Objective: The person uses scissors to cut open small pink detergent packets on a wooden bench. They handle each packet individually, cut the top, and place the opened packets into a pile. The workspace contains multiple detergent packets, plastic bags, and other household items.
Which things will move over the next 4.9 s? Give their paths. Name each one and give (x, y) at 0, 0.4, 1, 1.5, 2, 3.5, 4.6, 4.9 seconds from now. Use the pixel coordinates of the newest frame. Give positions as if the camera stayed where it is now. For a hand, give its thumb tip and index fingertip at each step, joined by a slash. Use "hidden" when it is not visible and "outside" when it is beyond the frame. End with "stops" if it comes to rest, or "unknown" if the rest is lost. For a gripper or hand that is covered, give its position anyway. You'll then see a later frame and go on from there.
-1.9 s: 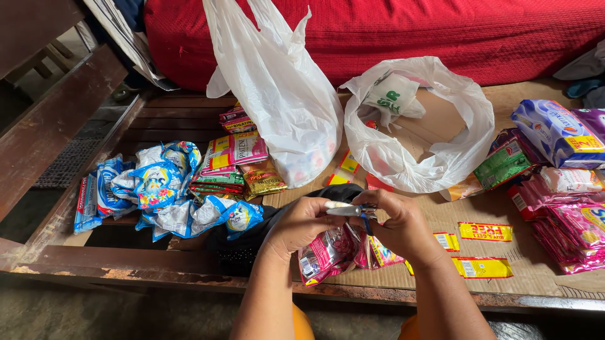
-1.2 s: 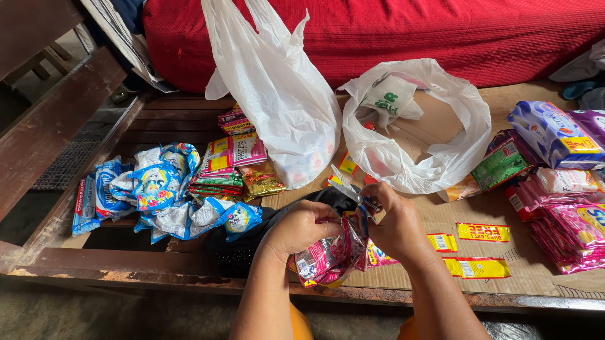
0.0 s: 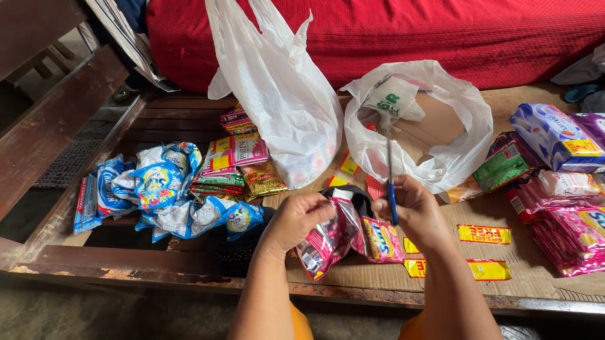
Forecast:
blue-handled scissors: (390, 182) (358, 207) (384, 194) (404, 196) (400, 232) (376, 226) (372, 227) (371, 228)
strip of pink detergent packets: (331, 234) (325, 229) (345, 227) (332, 221) (327, 215) (336, 219) (341, 220) (342, 222)
pink Surf detergent packet: (382, 240) (369, 221) (393, 201) (379, 201) (391, 201) stops
left hand: (333, 211)/(337, 211) (323, 202)/(327, 201) (345, 224)/(349, 205) (329, 215)/(332, 196) (326, 214)/(326, 196) (339, 222)/(342, 202) (343, 227)/(346, 205) (346, 230)/(348, 205)
right hand: (374, 205)/(382, 193) (359, 229)/(364, 203) (378, 201)/(389, 183) (408, 222)/(393, 207) (421, 256)/(402, 247) (392, 249)/(382, 243) (385, 248)/(377, 241) (381, 248)/(373, 241)

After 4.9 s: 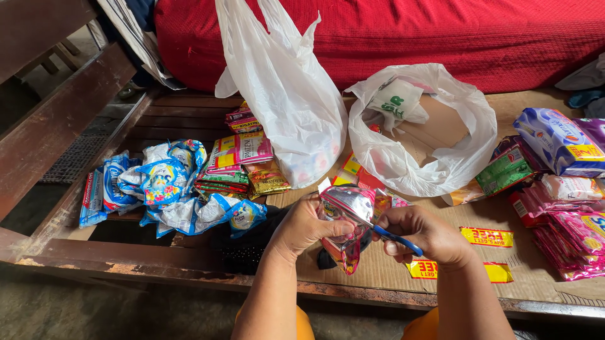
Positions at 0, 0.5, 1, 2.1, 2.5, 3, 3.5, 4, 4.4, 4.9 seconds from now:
blue-handled scissors: (374, 228) (373, 226) (373, 226) (388, 212) (398, 205) (417, 192) (451, 179) (452, 176) (449, 166) (414, 171)
strip of pink detergent packets: (346, 221) (348, 223) (351, 222) (349, 213) (351, 208) (373, 209) (392, 210) (389, 206) (391, 193) (362, 157)
dark pink packet with yellow label: (381, 204) hidden hidden (384, 234) (408, 230) stops
left hand: (350, 229)/(352, 204) (354, 232)/(357, 211) (354, 234)/(359, 208) (349, 225)/(351, 210) (337, 204)/(333, 199) (375, 222)/(374, 193) (369, 198)/(371, 185) (376, 204)/(385, 185) (372, 171)/(380, 172) (333, 136)/(339, 133)
right hand: (385, 248)/(377, 241) (382, 246)/(379, 240) (379, 245)/(376, 240) (386, 231)/(383, 226) (388, 220)/(386, 201) (395, 204)/(414, 189) (418, 198)/(441, 182) (419, 193)/(440, 178) (420, 189)/(432, 172) (404, 192)/(406, 179)

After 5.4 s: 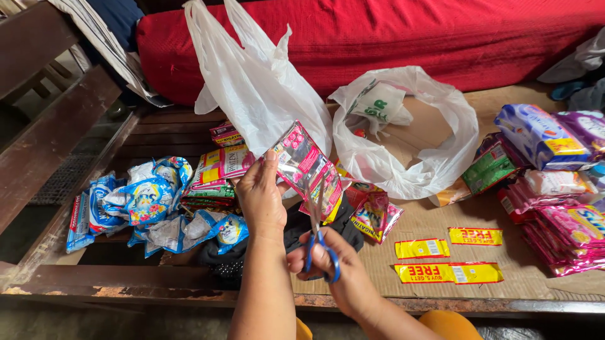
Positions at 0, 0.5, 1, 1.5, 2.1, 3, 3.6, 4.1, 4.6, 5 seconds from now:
blue-handled scissors: (317, 232) (304, 245) (305, 228) (309, 219) (308, 217) (308, 215) stops
left hand: (270, 153)/(277, 152) (267, 154)/(275, 156) (262, 157)/(271, 158) (264, 159)/(272, 159) (265, 161)/(274, 161) (264, 162)/(274, 162) (263, 163)/(275, 163) stops
right hand: (317, 245)/(304, 238) (306, 258)/(294, 257) (307, 238)/(294, 238) (312, 226)/(295, 228) (313, 225)/(294, 227) (314, 224)/(294, 226) (315, 222)/(295, 227) (318, 226)/(299, 227) stops

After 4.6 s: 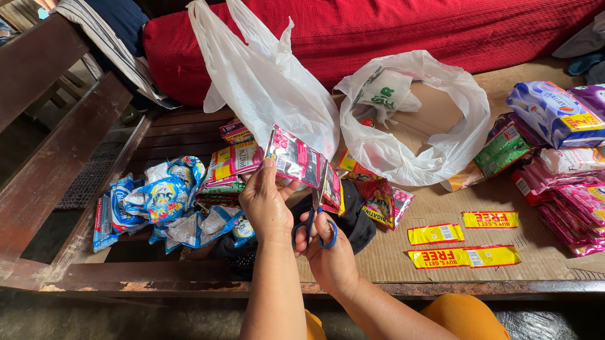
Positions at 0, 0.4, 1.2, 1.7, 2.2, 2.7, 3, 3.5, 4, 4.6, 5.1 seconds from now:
blue-handled scissors: (317, 205) (317, 204) (321, 198) (325, 194) (311, 210) (304, 213) (302, 214) (302, 213) (303, 213) (302, 216) (302, 224)
strip of pink detergent packets: (304, 165) (305, 166) (307, 165) (301, 172) (293, 186) (287, 192) (289, 194) (287, 194) (292, 194) (298, 195) (298, 198)
left hand: (266, 160)/(279, 160) (268, 160)/(280, 161) (270, 162)/(281, 161) (272, 179)/(274, 174) (261, 199)/(260, 189) (260, 197)/(258, 198) (275, 206)/(258, 201) (288, 216)/(268, 201) (289, 211)/(273, 207) (287, 211)/(284, 213) (283, 211)/(280, 212)
right hand: (325, 215)/(305, 221) (327, 214)/(305, 218) (331, 207)/(310, 212) (321, 204)/(316, 212) (301, 213)/(306, 224) (295, 216)/(302, 227) (292, 219)/(299, 228) (294, 216)/(297, 227) (297, 215)/(297, 225) (294, 216)/(295, 229) (296, 225)/(295, 237)

